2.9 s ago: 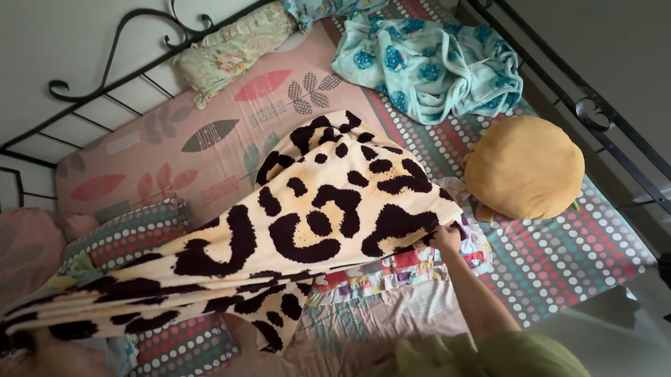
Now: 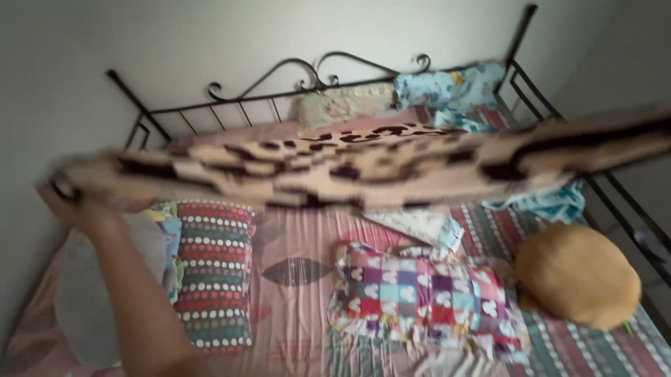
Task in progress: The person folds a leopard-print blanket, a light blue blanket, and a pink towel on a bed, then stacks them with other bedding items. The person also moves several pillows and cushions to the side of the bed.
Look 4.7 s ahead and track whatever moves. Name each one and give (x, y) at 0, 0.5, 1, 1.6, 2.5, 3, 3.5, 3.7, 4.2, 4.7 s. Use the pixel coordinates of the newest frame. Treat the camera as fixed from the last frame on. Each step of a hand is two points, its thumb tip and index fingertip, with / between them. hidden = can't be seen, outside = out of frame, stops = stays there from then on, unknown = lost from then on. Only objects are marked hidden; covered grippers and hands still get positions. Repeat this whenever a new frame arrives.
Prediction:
leopard-print blanket: (351, 168) (373, 244) (373, 220) (372, 213) (382, 199) (384, 220) (388, 178) (390, 170) (389, 274) (389, 274)
left hand: (73, 173)/(66, 176) (194, 282)/(181, 279) (208, 221)/(189, 227) (205, 209)/(189, 216) (244, 166)/(238, 172) (289, 252)/(289, 261) (263, 176)/(263, 175) (251, 181)/(250, 176) (277, 298)/(270, 284) (280, 296)/(275, 295)

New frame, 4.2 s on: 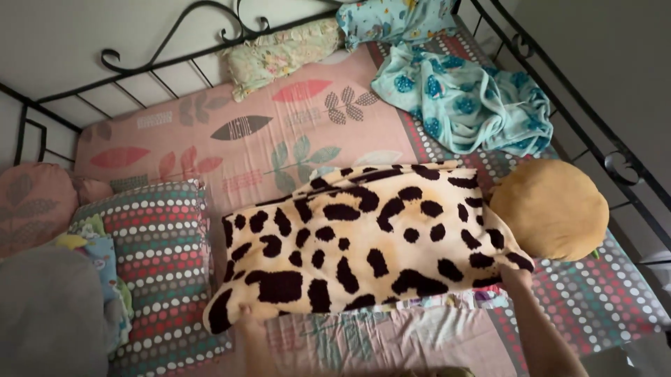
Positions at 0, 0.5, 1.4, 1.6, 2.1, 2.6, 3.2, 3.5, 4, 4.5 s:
leopard-print blanket: (365, 241) (364, 240) (407, 226) (408, 231) (405, 223) (406, 233) (438, 219) (479, 216) (497, 215) (504, 199)
left hand: (248, 294)/(238, 279) (251, 292)/(246, 291) (391, 312)/(405, 284) (393, 305)/(388, 284) (324, 242)/(313, 250) (357, 250)/(331, 261) (462, 229)/(443, 223) (521, 254)/(513, 243) (485, 249)/(438, 244) (470, 234)/(442, 231)
right hand: (500, 264)/(508, 269) (497, 261)/(512, 272) (412, 234)/(409, 245) (395, 257)/(411, 250) (352, 233)/(356, 206) (407, 262)/(422, 255) (458, 268)/(445, 267) (517, 295)/(484, 294) (532, 263)/(506, 270) (523, 221)/(542, 223)

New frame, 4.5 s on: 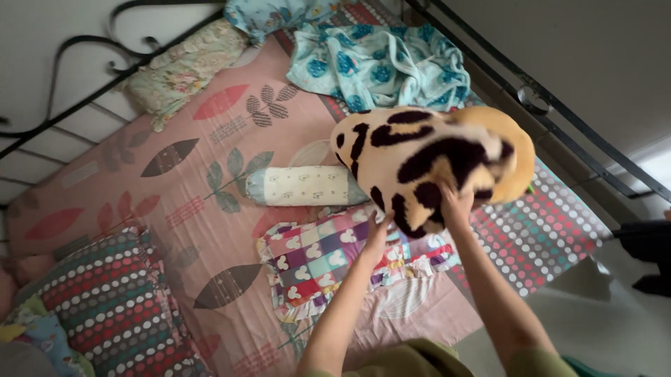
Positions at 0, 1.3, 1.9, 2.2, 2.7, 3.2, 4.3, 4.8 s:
leopard-print blanket: (417, 162) (322, 227) (311, 234) (262, 215) (235, 252) (235, 258) (210, 253) (210, 253)
left hand: (393, 207)/(374, 209) (301, 227)/(291, 227) (276, 273)/(270, 281) (198, 259)/(195, 267) (209, 294)/(187, 286) (257, 295)/(237, 283) (360, 177)/(348, 160) (352, 165)/(345, 148)
right hand: (438, 180)/(457, 177) (335, 280)/(323, 253) (317, 285)/(327, 256) (243, 267)/(260, 241) (268, 298)/(274, 270) (296, 293)/(297, 264) (403, 195)/(408, 178) (382, 119)/(386, 98)

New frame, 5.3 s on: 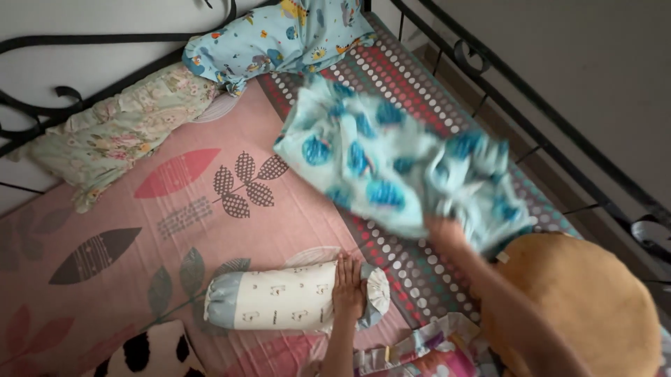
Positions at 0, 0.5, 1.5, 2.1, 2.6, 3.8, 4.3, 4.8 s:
light blue patterned blanket: (404, 168) (391, 273) outside outside outside outside outside outside
left hand: (366, 274)/(358, 252) (328, 238)/(307, 240) outside outside outside outside outside outside
right hand: (432, 228)/(427, 218) (454, 333)/(450, 312) outside outside outside/(353, 367) outside outside unknown

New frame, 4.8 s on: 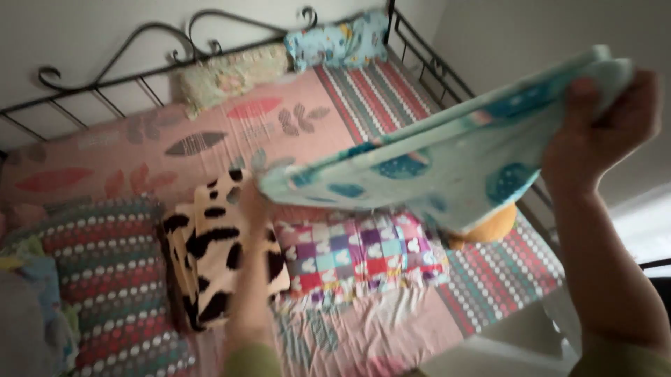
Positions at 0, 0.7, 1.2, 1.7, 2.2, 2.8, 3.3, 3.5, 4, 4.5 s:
light blue patterned blanket: (451, 157) (407, 29) (400, 97) (384, 87) (378, 173) (364, 205) (360, 225) (355, 223) (374, 194) (350, 214)
left hand: (263, 182)/(260, 177) outside outside outside (249, 180)/(256, 164) (327, 204)/(325, 206) (370, 242)/(367, 238) (367, 236)/(365, 234) (350, 275)/(346, 252) (353, 183)/(346, 181)
right hand: (587, 73)/(598, 99) outside unknown

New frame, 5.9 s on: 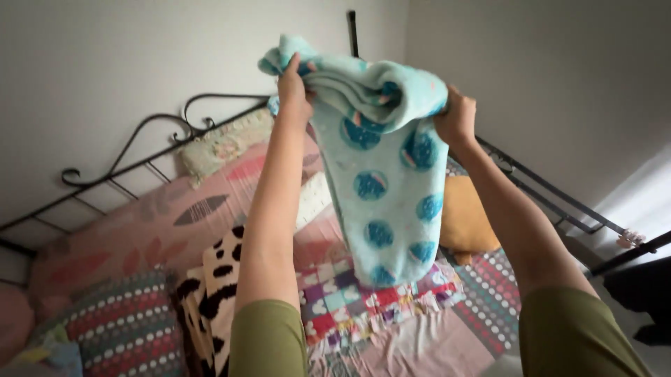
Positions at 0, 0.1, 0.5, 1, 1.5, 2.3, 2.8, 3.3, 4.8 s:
light blue patterned blanket: (377, 157) (385, 136) (336, 194) (342, 281) (357, 282) (391, 238) (388, 244) (389, 245) (241, 289)
left hand: (296, 54)/(301, 61) (297, 32)/(297, 35) (255, 172)/(252, 172) (250, 309)/(241, 315) (291, 297)/(285, 304) (389, 195)/(381, 200) (349, 258)/(336, 264) (359, 247)/(342, 265) (231, 345)/(216, 359)
right hand: (444, 115)/(443, 104) (453, 98)/(448, 80) (399, 203)/(398, 203) (359, 370)/(361, 353) (298, 366)/(320, 315) (415, 221)/(420, 203) (430, 216)/(435, 210) (412, 264)/(418, 284) (276, 299)/(297, 298)

